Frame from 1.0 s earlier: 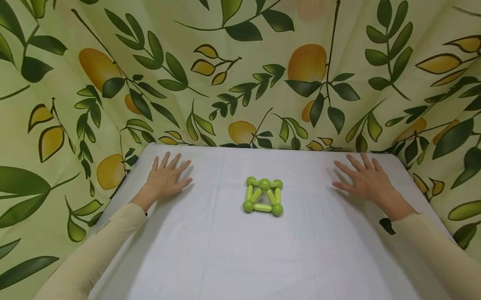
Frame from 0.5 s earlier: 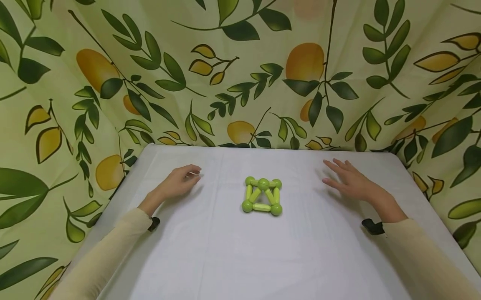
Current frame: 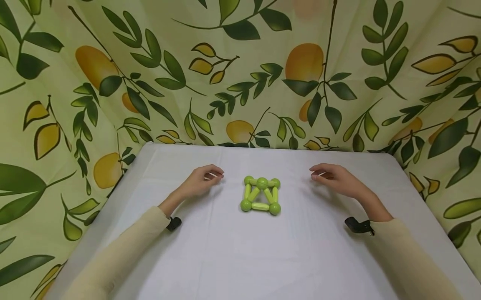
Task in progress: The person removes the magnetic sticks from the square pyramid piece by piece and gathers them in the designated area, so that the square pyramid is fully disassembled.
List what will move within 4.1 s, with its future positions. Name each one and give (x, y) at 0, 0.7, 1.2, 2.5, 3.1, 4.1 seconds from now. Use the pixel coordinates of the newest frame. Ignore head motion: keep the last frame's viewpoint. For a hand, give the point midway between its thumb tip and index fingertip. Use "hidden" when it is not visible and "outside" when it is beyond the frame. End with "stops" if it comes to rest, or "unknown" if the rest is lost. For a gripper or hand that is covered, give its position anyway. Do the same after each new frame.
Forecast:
left hand: (223, 177) (241, 179) (251, 188) (254, 200) stops
right hand: (315, 175) (284, 175) (268, 182) (263, 185) stops

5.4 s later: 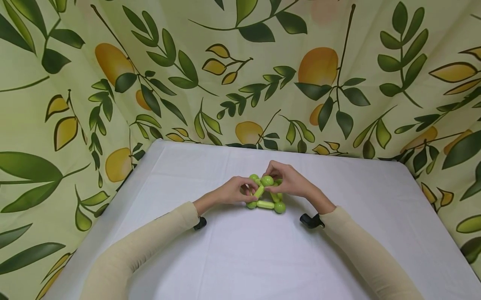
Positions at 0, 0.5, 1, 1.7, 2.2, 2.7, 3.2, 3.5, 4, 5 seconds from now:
green magnetic ball: (268, 181) (274, 169) (288, 169) (321, 175) (322, 168) (314, 162) stops
right hand: (269, 185) (275, 175) (290, 173) (323, 177) (324, 169) (318, 162) (317, 161) (323, 160) (327, 167) (286, 192)

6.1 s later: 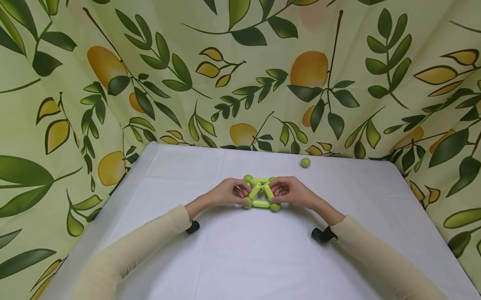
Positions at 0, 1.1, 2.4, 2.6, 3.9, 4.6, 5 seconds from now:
light green magnetic stick: (268, 193) (272, 187) (320, 174) (326, 171) (332, 167) stops
right hand: (272, 197) (275, 192) (324, 177) (331, 174) (337, 169) (343, 170) (332, 175)

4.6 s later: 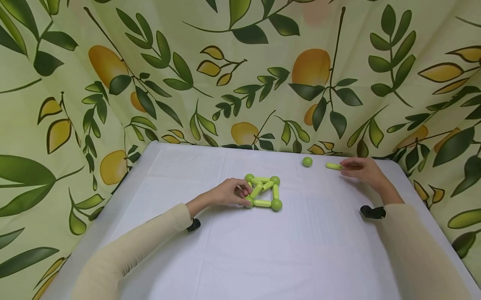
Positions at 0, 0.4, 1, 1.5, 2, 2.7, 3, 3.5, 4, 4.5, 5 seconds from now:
right hand: (346, 169) (335, 174) (306, 184) (287, 182) (279, 180) (270, 187) (270, 188) (270, 189) (269, 189) (270, 185) (271, 183)

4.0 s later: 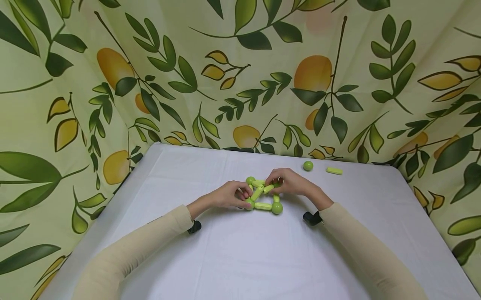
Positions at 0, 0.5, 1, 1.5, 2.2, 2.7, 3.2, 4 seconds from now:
light green magnetic stick: (268, 187) (270, 184) (270, 182) (273, 177) (278, 173) (304, 172) (333, 176) (337, 180)
right hand: (270, 191) (272, 188) (272, 186) (274, 182) (279, 177) (309, 178) (339, 179) (344, 182)

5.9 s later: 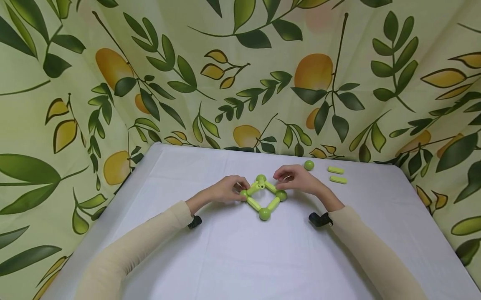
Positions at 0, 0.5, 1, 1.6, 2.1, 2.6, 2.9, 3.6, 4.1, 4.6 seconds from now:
light green magnetic stick: (262, 183) (263, 183) (263, 183) (263, 178) (266, 172) (273, 169) (288, 174) (316, 180) (331, 184) (346, 187)
right hand: (279, 184) (267, 184) (264, 187) (265, 181) (267, 179) (275, 175) (290, 178) (321, 185) (336, 188) (352, 190)

